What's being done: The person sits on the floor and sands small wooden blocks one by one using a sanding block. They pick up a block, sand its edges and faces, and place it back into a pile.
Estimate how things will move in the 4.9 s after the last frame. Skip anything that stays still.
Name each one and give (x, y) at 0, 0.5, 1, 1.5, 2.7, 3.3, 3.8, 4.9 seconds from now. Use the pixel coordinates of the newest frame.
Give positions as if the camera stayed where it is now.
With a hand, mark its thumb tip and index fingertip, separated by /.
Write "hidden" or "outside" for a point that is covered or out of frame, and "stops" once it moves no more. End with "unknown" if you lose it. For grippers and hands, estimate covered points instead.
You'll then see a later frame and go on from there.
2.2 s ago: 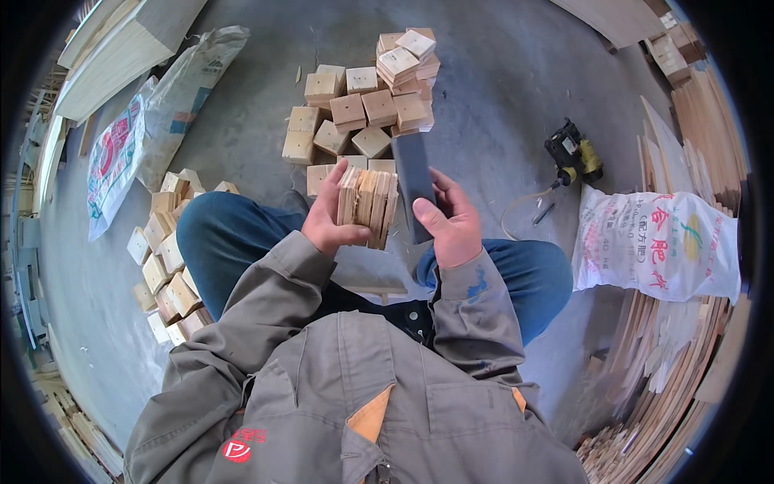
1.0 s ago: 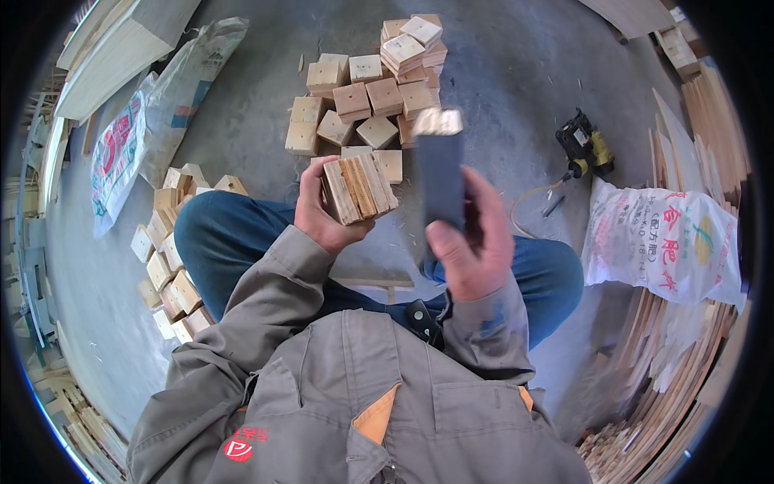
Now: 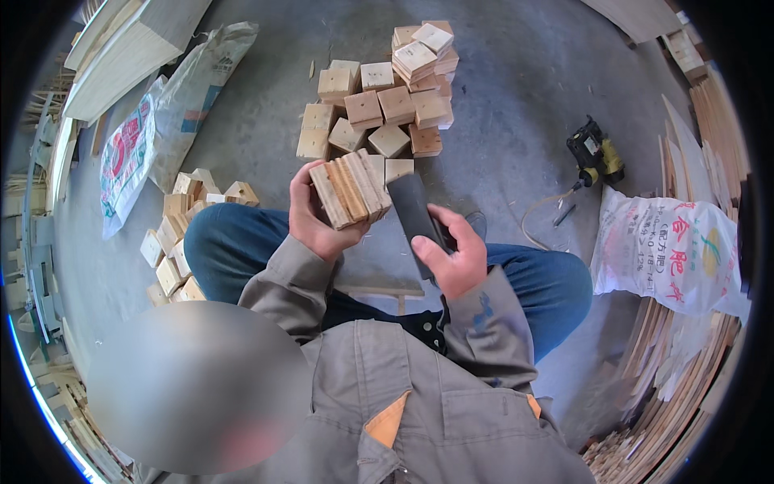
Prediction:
layered plywood block: (350, 190) (357, 202) (356, 207) (351, 203) (370, 215) (425, 236) (416, 238) (409, 236)
dark gray sanding block: (417, 223) (427, 206) (419, 217) (432, 216) (403, 157) stops
left hand: (371, 221)/(325, 162) (330, 210)/(360, 173) (312, 189)/(351, 172) (302, 187)/(336, 172) (324, 195)/(367, 178) (389, 226)/(396, 214) (387, 230)/(389, 227) (385, 233)/(375, 229)
right hand: (423, 246)/(438, 211) (423, 215)/(442, 196) (411, 227)/(431, 219) (423, 225)/(446, 223) (415, 191)/(407, 160) (429, 241)/(455, 208) (412, 242)/(443, 208) (402, 245)/(431, 214)

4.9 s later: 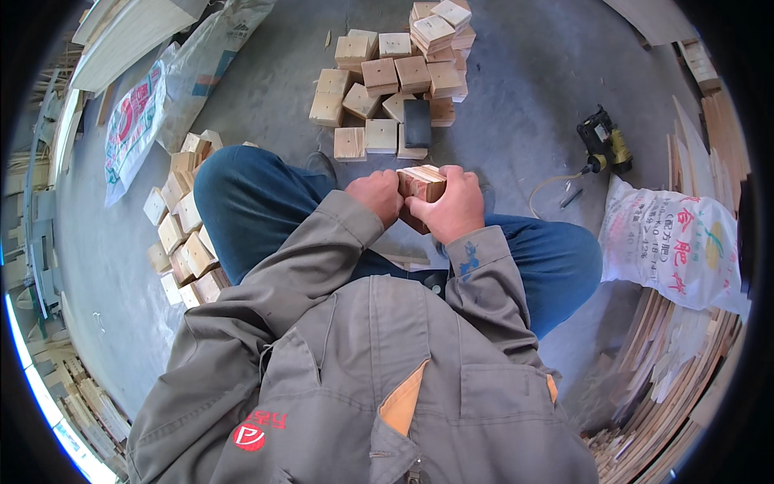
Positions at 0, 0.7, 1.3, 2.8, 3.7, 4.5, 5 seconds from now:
right hand: (415, 200)/(445, 173) (411, 199)/(441, 173) (408, 198)/(437, 176) (436, 182)/(459, 169) (415, 195)/(441, 167) stops

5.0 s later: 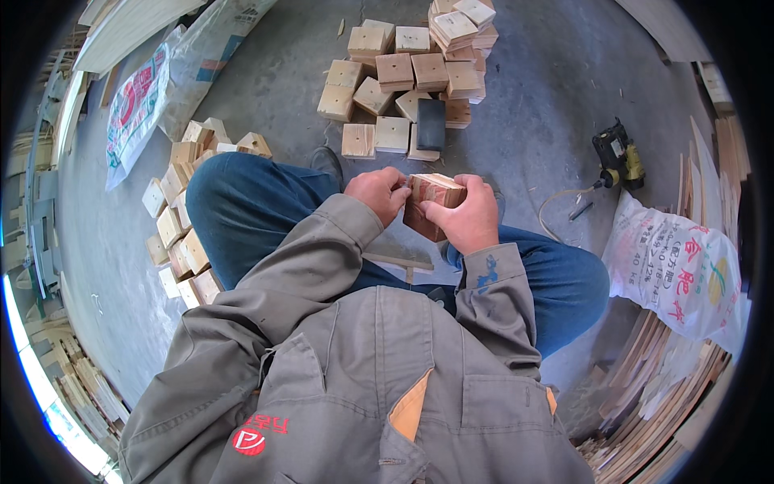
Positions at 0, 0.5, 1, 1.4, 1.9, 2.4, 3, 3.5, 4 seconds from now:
left hand: (406, 191)/(400, 182) (405, 191)/(397, 189) (393, 177)/(389, 175) (402, 186)/(401, 171) (405, 191)/(402, 188) (402, 196)/(397, 194) (400, 193)/(390, 192) (399, 189)/(389, 189) (380, 175)/(374, 175)
right hand: (430, 207)/(459, 181) (424, 208)/(455, 183) (422, 211)/(450, 187) (441, 196)/(466, 179) (432, 204)/(459, 179) (425, 209)/(454, 181) (423, 209)/(453, 181) (423, 206)/(455, 179) (446, 201)/(473, 182)

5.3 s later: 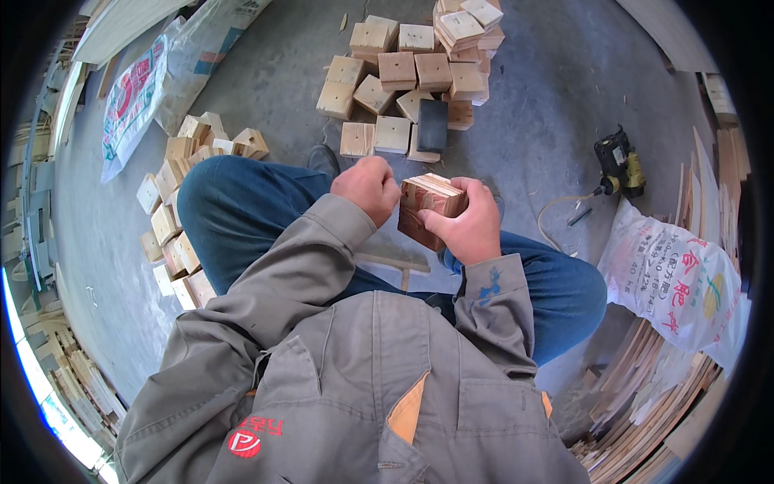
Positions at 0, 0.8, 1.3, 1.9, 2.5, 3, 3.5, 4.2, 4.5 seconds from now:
layered plywood block: (431, 208) (443, 177) (441, 178) (438, 181) (437, 181) (447, 179) (439, 182) stops
left hand: (393, 181)/(387, 180) (411, 188)/(409, 175) (407, 178)/(405, 173) (406, 178)/(406, 175) (403, 174)/(404, 171) (418, 174)/(417, 164) (412, 177)/(411, 172) stops
right hand: (429, 215)/(457, 183) (436, 205)/(469, 166) (433, 205)/(463, 167) (431, 205)/(457, 167) (432, 203)/(452, 170) (438, 199)/(471, 169) (430, 202)/(462, 170) stops

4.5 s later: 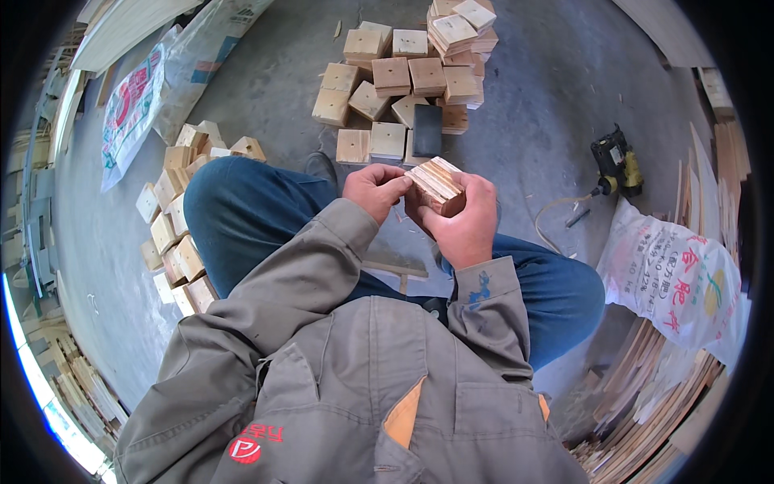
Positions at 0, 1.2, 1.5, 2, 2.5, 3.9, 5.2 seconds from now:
right hand: (426, 208)/(458, 177) (428, 207)/(460, 178) (424, 212)/(453, 180) (432, 208)/(459, 181) (432, 208)/(460, 178) (429, 213)/(442, 179) (427, 210)/(446, 178)

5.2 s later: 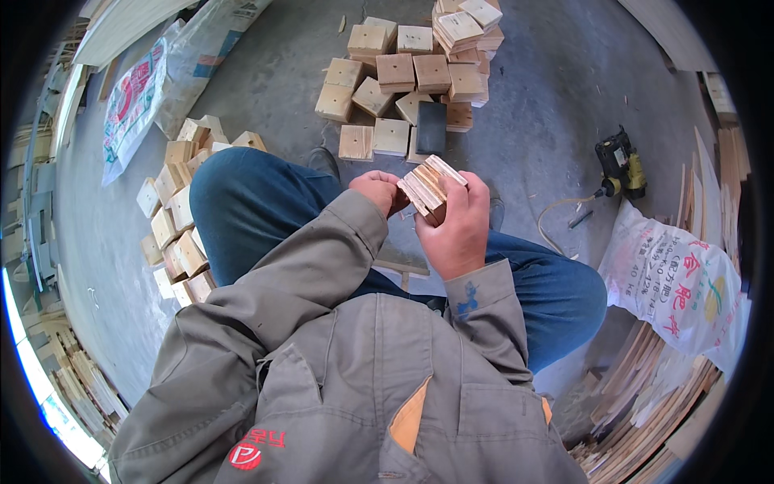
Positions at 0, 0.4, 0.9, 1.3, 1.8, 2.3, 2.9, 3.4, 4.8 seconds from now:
left hand: (400, 187)/(402, 179) (410, 176)/(415, 167) (412, 174)/(411, 159) (411, 182)/(411, 172) (407, 183)/(405, 181) (402, 178)/(401, 178) (408, 181)/(409, 181) (392, 156)/(400, 164) (409, 183)/(411, 166)
right hand: (429, 209)/(449, 177) (438, 207)/(469, 178) (448, 194)/(465, 177) (439, 198)/(459, 179) (433, 207)/(459, 182) (432, 206)/(459, 181) (434, 207)/(461, 181) (465, 188)/(461, 176) (455, 198)/(456, 172)

